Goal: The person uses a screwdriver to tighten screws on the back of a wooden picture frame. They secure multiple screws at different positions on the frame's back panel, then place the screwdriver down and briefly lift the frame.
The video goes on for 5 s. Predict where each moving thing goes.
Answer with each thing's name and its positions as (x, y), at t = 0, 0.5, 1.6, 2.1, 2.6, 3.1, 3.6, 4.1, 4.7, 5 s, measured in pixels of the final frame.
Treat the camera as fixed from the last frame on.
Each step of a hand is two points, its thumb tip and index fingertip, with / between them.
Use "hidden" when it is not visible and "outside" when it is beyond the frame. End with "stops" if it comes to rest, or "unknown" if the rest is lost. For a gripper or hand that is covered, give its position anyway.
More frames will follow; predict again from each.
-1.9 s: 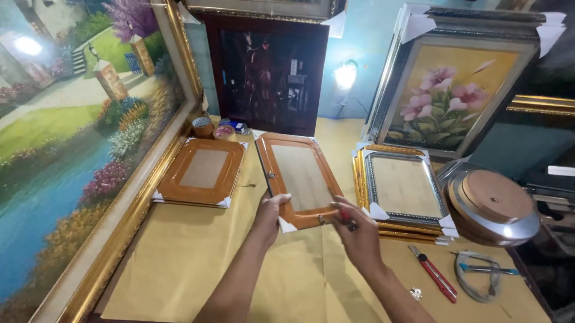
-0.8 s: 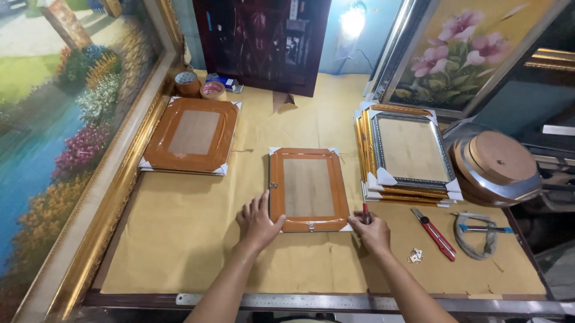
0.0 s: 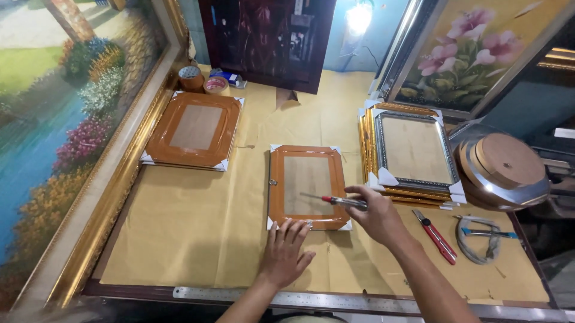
red-handled screwdriver: (338, 201) (325, 207) (319, 207) (320, 208) (314, 215) stops
right hand: (347, 210)/(346, 191) (325, 208)/(330, 195) (316, 210)/(323, 197) (307, 205)/(334, 202) (314, 216)/(316, 214) (306, 233)/(303, 162) (313, 205)/(325, 203) (339, 207)/(299, 202) (317, 215)/(327, 209) (321, 210)/(320, 213)

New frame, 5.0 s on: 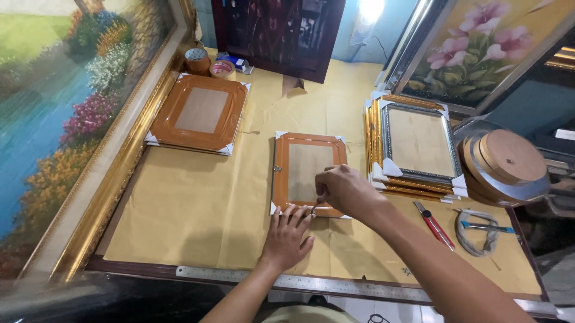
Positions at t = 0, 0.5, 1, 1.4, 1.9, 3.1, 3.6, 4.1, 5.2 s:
right hand: (325, 194)/(324, 197) (308, 219)/(312, 144) (318, 191)/(333, 187) (335, 189)/(320, 201) (315, 185)/(337, 189) (311, 181)/(334, 201) (321, 201)/(329, 190) (299, 214)/(314, 147) (344, 194)/(310, 196)

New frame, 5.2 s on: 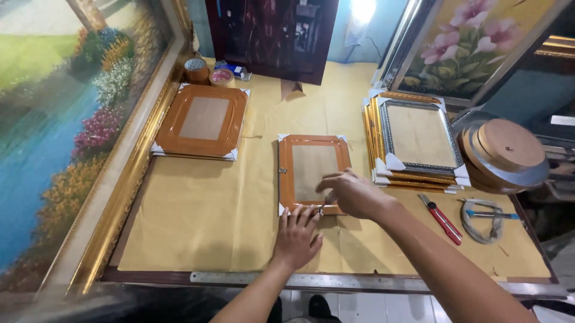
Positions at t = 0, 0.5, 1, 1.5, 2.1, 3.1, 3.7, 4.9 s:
right hand: (352, 190)/(319, 195) (324, 187)/(354, 203) (335, 198)/(331, 203) (318, 186)/(338, 169) (332, 200)/(332, 198) (343, 189)/(343, 196) (312, 212)/(322, 152) (319, 210)/(322, 148)

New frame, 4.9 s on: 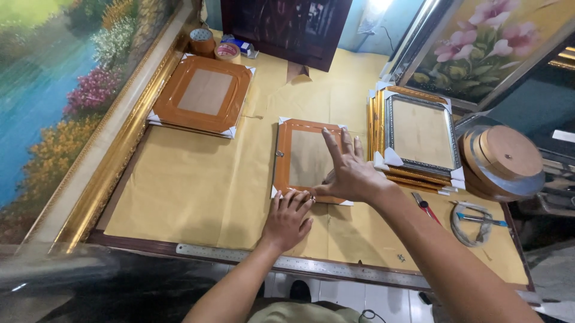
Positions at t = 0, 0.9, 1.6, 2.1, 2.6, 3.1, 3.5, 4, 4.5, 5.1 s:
left hand: (311, 220)/(312, 201) (310, 220)/(311, 201) (309, 206)/(307, 200) (311, 202)/(309, 200) (309, 199)/(309, 199) (310, 201)/(309, 199) stops
right hand: (311, 194)/(322, 132) (331, 184)/(330, 180) (319, 173)/(340, 169) (322, 172)/(340, 171) (332, 181)/(331, 176) (314, 165)/(338, 161) (325, 182)/(328, 178) (300, 178)/(321, 131) (327, 171)/(332, 161) (292, 180)/(311, 134)

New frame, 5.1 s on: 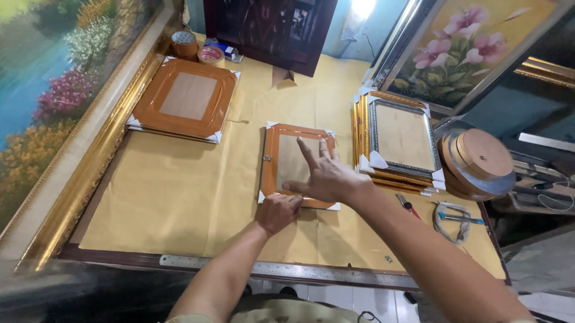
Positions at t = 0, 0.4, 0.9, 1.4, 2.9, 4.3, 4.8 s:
left hand: (300, 208)/(296, 205) (298, 212)/(295, 205) (298, 206)/(295, 206) (303, 210)/(292, 202) (293, 197)/(287, 198) stops
right hand: (280, 184)/(298, 138) (306, 189)/(314, 175) (312, 186)/(305, 174) (310, 184)/(305, 172) (310, 185)/(316, 169) (316, 188)/(311, 191) (312, 182)/(319, 181)

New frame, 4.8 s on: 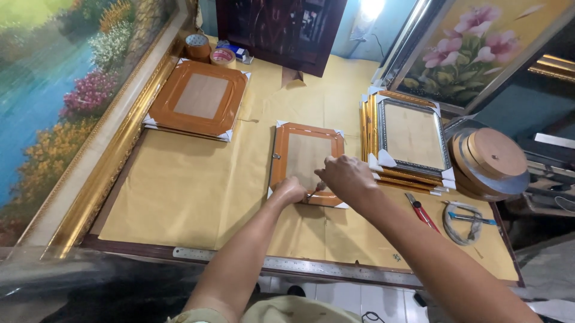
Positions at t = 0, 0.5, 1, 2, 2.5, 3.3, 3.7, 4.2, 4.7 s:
red-handled screwdriver: (320, 187) (321, 187) (323, 187) (321, 187) (325, 185) (368, 203) (382, 208) stops
small metal hanger with screw: (306, 197) (307, 197) (307, 198) (306, 198) (307, 197) (309, 193) (322, 207) (325, 214) (326, 218)
left hand: (306, 196)/(301, 194) (306, 196)/(302, 196) (305, 197)/(301, 199) (306, 197)/(299, 195) (308, 193)/(302, 195) (307, 194)/(306, 195) (320, 212)/(318, 209) (322, 220)/(322, 219) (322, 223)/(321, 224)
right hand: (322, 178)/(329, 178) (331, 190)/(313, 179) (325, 175)/(333, 169) (323, 179)/(330, 180) (332, 183)/(323, 191) (364, 222)/(373, 212) (339, 210)/(338, 204) (329, 215)/(324, 209) (329, 220)/(327, 210)

